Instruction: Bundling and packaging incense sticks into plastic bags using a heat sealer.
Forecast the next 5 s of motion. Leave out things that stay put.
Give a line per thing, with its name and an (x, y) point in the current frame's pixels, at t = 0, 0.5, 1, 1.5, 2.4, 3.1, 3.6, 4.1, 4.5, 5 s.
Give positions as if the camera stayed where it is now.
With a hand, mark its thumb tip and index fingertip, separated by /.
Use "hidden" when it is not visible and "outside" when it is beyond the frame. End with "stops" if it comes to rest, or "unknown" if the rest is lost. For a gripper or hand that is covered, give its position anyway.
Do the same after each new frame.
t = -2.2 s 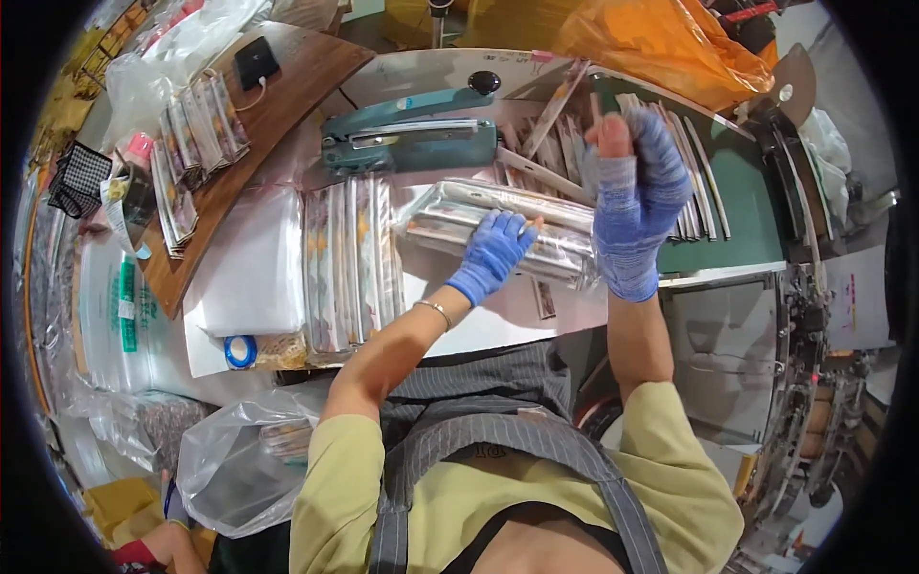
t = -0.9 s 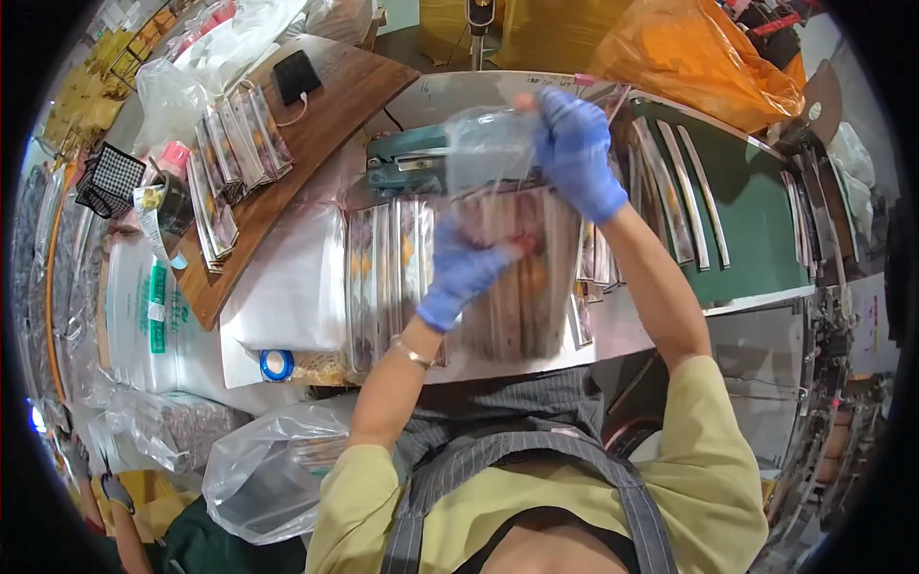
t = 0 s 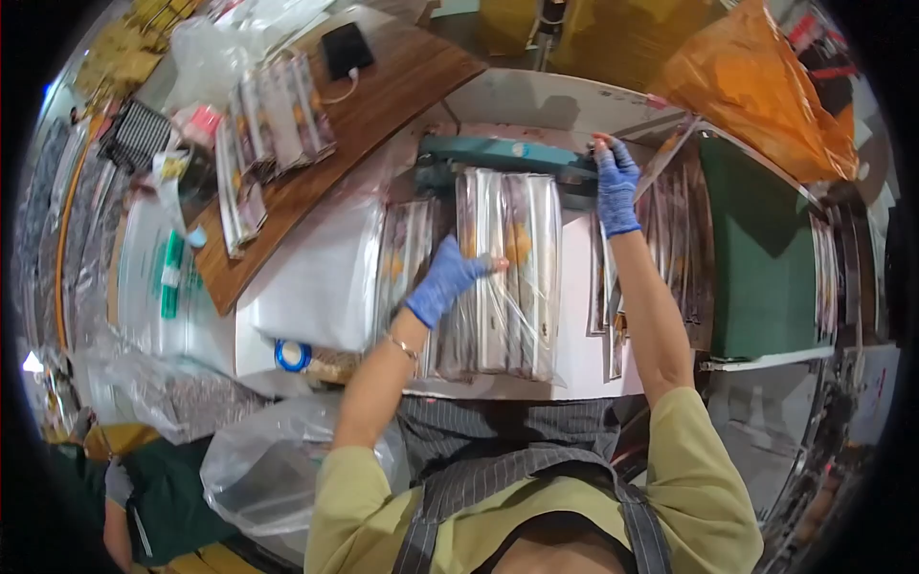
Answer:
clear bag of incense packets: (505, 273) (398, 323) (288, 469) (318, 465) hidden hidden hidden hidden hidden hidden
clear bag of incense packets: (406, 265) (454, 309) (291, 494) hidden hidden hidden hidden hidden hidden hidden
large clear plastic sack: (273, 466) (273, 466) (293, 456) (286, 457) (286, 446) stops
bundle of incense packets: (646, 265) (646, 265) (646, 265) (646, 265) (617, 257) (593, 310) (582, 343) (530, 332) (499, 421) (484, 420)
left hand: (500, 260)/(484, 225) (385, 321)/(358, 285) (218, 481)/(196, 457) (255, 409)/(217, 387) (612, 247)/(582, 213) (559, 395)/(558, 313) (570, 415)/(573, 283) (527, 378)/(521, 254) (503, 347)/(528, 317) (337, 308)/(328, 306)
right hand: (601, 143)/(598, 137) (445, 349)/(438, 320) (327, 479)/(303, 446) (359, 454)/(338, 433) (636, 224)/(655, 226) (572, 397)/(597, 302) (573, 408)/(599, 304) (530, 385)/(605, 303) (512, 336)/(478, 286) (450, 338)/(447, 342)

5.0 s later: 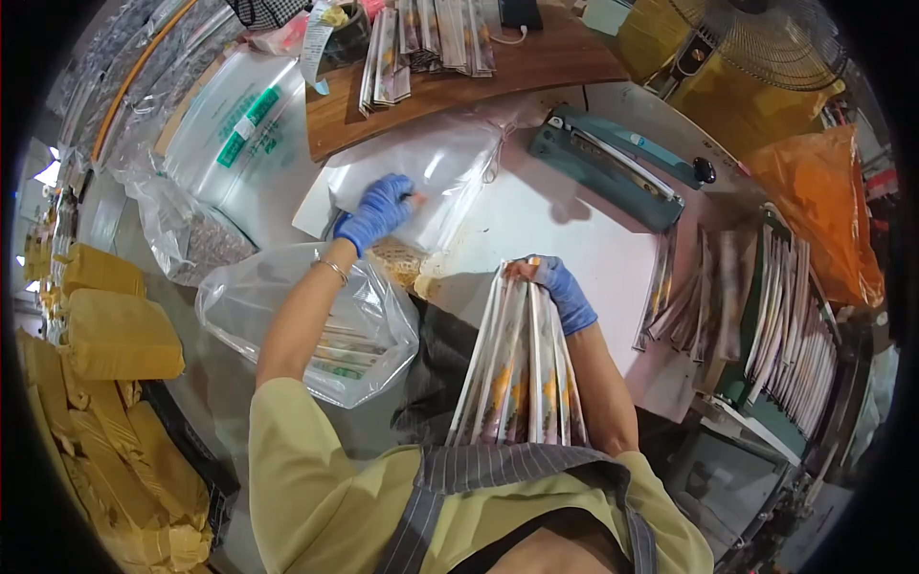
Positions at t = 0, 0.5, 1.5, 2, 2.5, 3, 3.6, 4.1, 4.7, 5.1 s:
teal heat sealer: (613, 165) (613, 165) (613, 165) (613, 165) (613, 165) (613, 165) (613, 165) (620, 161) (612, 145) (614, 147)
bundle of incense packets: (520, 359) (519, 352) (539, 375) (509, 357) (569, 376) (686, 301) (654, 289) (580, 253) (602, 236) (537, 260)
clear plastic bag: (438, 194) (478, 211) (494, 214) (490, 214) (578, 354) (681, 297) (661, 266) (583, 244) (603, 230) (538, 255)
left hand: (427, 205)/(417, 201) (443, 213)/(436, 219) (464, 262)/(466, 218) (512, 309)/(521, 284) (510, 393)/(511, 382) (629, 232)/(635, 212) (656, 281)/(655, 256) (597, 194)/(588, 197) (518, 310)/(516, 301) (417, 198)/(416, 191)
right hand: (526, 269)/(517, 275) (522, 255)/(512, 269) (569, 276)/(555, 284) (549, 256)/(546, 220) (624, 437)/(598, 439) (723, 318)/(725, 317) (711, 200)/(718, 190) (694, 177)/(696, 175) (697, 159)/(698, 154) (540, 250)/(553, 229)

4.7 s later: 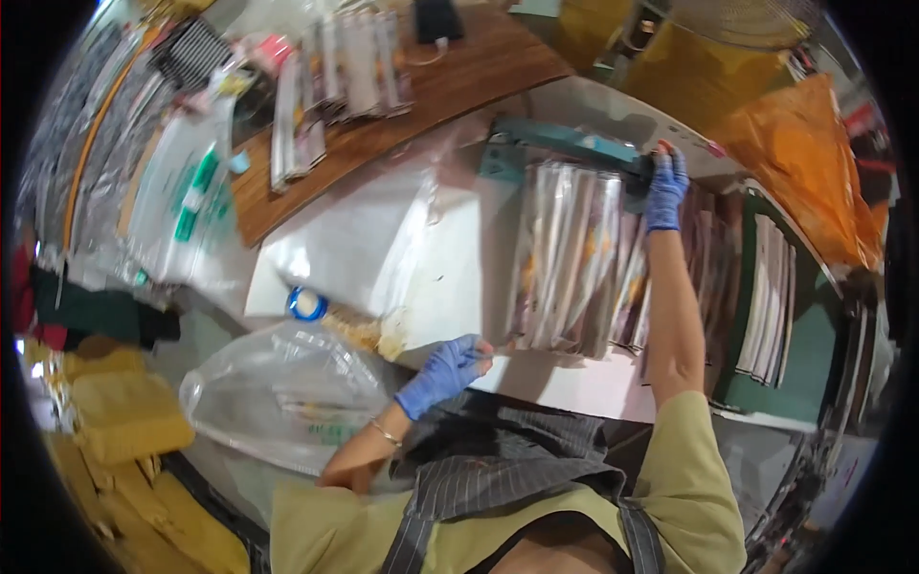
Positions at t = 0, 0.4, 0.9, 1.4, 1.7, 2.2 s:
bundle of incense packets: (569, 258) (501, 299) (488, 319) stops
clear plastic bag: (569, 251) (504, 288) (494, 299) stops
bundle of incense packets: (696, 280) (696, 280) (696, 280) (696, 280) (696, 280) (663, 274)
clear plastic bag: hidden (386, 224) (404, 221) (432, 234) (438, 238) (415, 233)
left hand: (490, 354)/(487, 343) (363, 258)/(360, 250) (428, 265)/(418, 252) (450, 278)/(452, 235) (509, 313)/(521, 287) (670, 264)/(641, 227)
right hand: (665, 148)/(665, 142) (501, 291)/(511, 267) (455, 275)/(456, 271) (473, 256)/(497, 201) (595, 246)/(608, 239) (709, 260)/(731, 262)

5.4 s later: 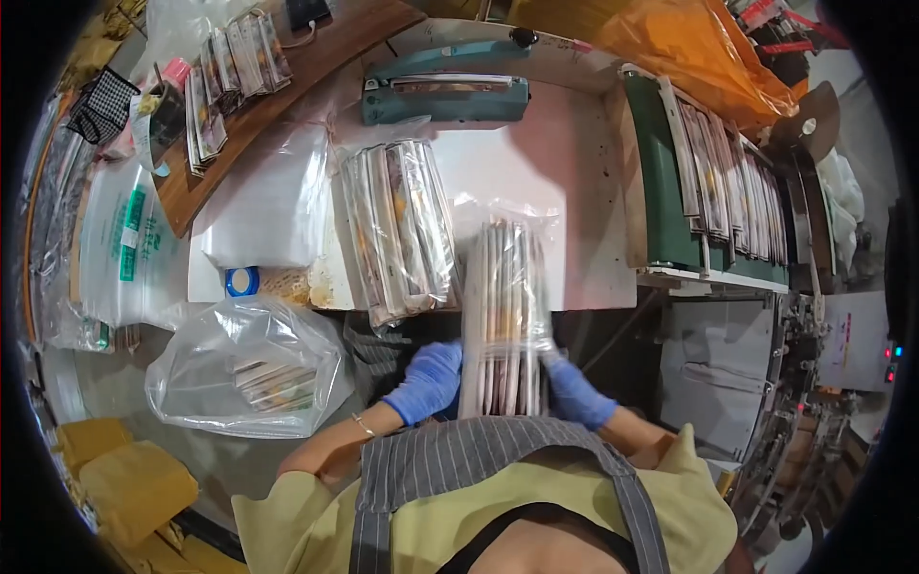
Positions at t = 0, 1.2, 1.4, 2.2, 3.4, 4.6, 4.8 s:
teal heat sealer: (445, 89) (438, 79) (427, 77) (444, 90) stops
large clear plastic sack: (251, 369) (251, 369) (251, 369) (251, 369) (263, 377) (214, 381) (214, 381)
bundle of incense packets: (399, 230) (399, 230) (399, 230) (399, 230) (280, 393) hidden hidden
clear plastic bag: (398, 222) (398, 222) (398, 222) (398, 222) (279, 394) hidden hidden
bundle of incense packets: (505, 319) (525, 199) (496, 182) (455, 189) (307, 375) hidden hidden
clear plastic bag: (505, 294) (526, 175) (493, 165) (454, 180) (303, 377) hidden hidden
left hand: (460, 356)/(457, 346) (529, 151)/(518, 136) (470, 126)/(469, 131) (434, 138)/(428, 141) (211, 434)/(178, 409) (523, 182)/(508, 150) (558, 186)/(536, 155)
right hand: (541, 331)/(526, 323) (537, 33)/(544, 35) (507, 15)/(504, 16) (523, 68)/(529, 60) (294, 393)/(273, 372) (725, 168)/(734, 165) (715, 191)/(716, 193)

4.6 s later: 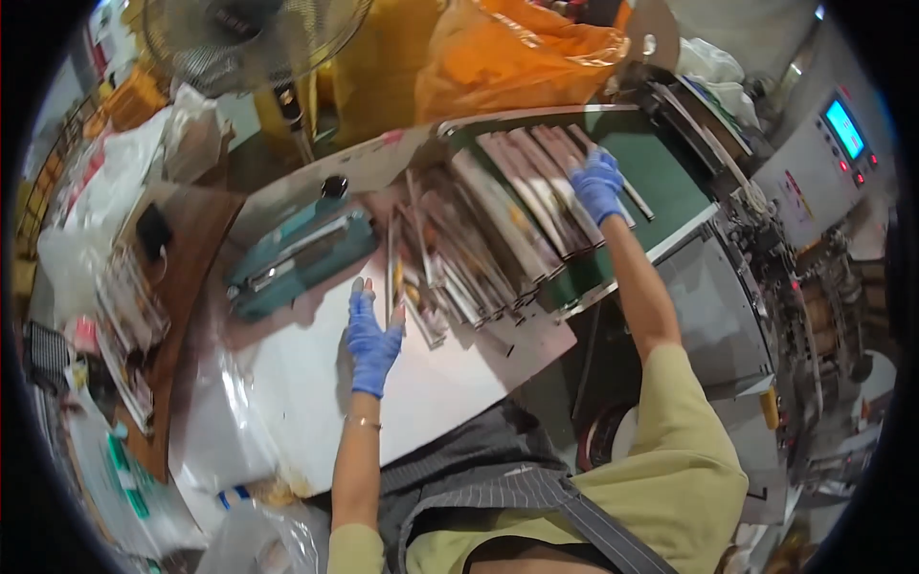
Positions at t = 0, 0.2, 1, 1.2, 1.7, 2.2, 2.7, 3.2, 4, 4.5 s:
bundle of incense packets: (452, 265) (450, 268) (425, 307) (403, 278) (403, 326) (412, 458) (397, 469) (398, 473) (402, 475) (396, 496)
clear plastic bag: hidden hidden hidden hidden hidden hidden (237, 410) (256, 421) (264, 420) (251, 434)
left hand: (398, 312)/(372, 290) (436, 288)/(404, 271) (413, 289)/(409, 278) (417, 310)/(354, 245) (419, 398)/(339, 281) (352, 426)/(365, 423) (285, 416)/(284, 418) (262, 451)/(272, 453) (318, 462)/(294, 453) (316, 493)/(291, 465)
right hand: (578, 165)/(586, 155) (585, 187)/(587, 188) (416, 277)/(404, 282) (427, 282)/(405, 258) (437, 385)/(409, 258) (349, 393)/(342, 401) (314, 419)/(320, 427) (316, 424)/(327, 430) (323, 420)/(330, 428) (301, 459)/(280, 445)

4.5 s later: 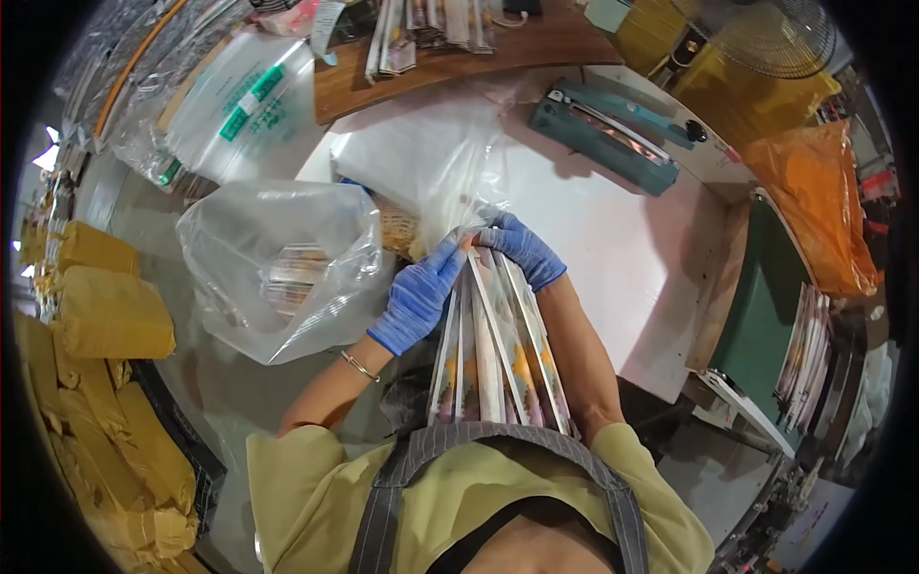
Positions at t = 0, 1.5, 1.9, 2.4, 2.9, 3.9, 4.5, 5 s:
teal heat sealer: (607, 135) (607, 135) (607, 135) (607, 135) (607, 135) (608, 102) (607, 133) (616, 134)
bundle of incense packets: (491, 344) (634, 243) (598, 273) (573, 273) (655, 265) (633, 202) (556, 197) (556, 197)
clear plastic bag: (462, 179) (634, 236) (605, 259) (578, 264) (659, 254) (636, 191) (560, 189) (560, 189)
clear plastic bag: hidden hidden hidden hidden hidden hidden (430, 151) (463, 146)
single incense packet: hidden (575, 372) (561, 407) (548, 321) hidden hidden hidden hidden
left hand: (445, 271)/(469, 233) (581, 208)/(588, 202) (563, 292)/(562, 297) (516, 352)/(514, 353) (554, 163)/(556, 162) (640, 161)/(637, 160) (412, 159)/(411, 145) (497, 167)/(489, 170)
right hand: (471, 238)/(459, 212) (640, 296)/(638, 289) (568, 429)/(576, 426) (554, 343)/(567, 350) (734, 266)/(743, 250) (683, 72)/(682, 70) (682, 151)/(681, 147) (504, 190)/(510, 182)

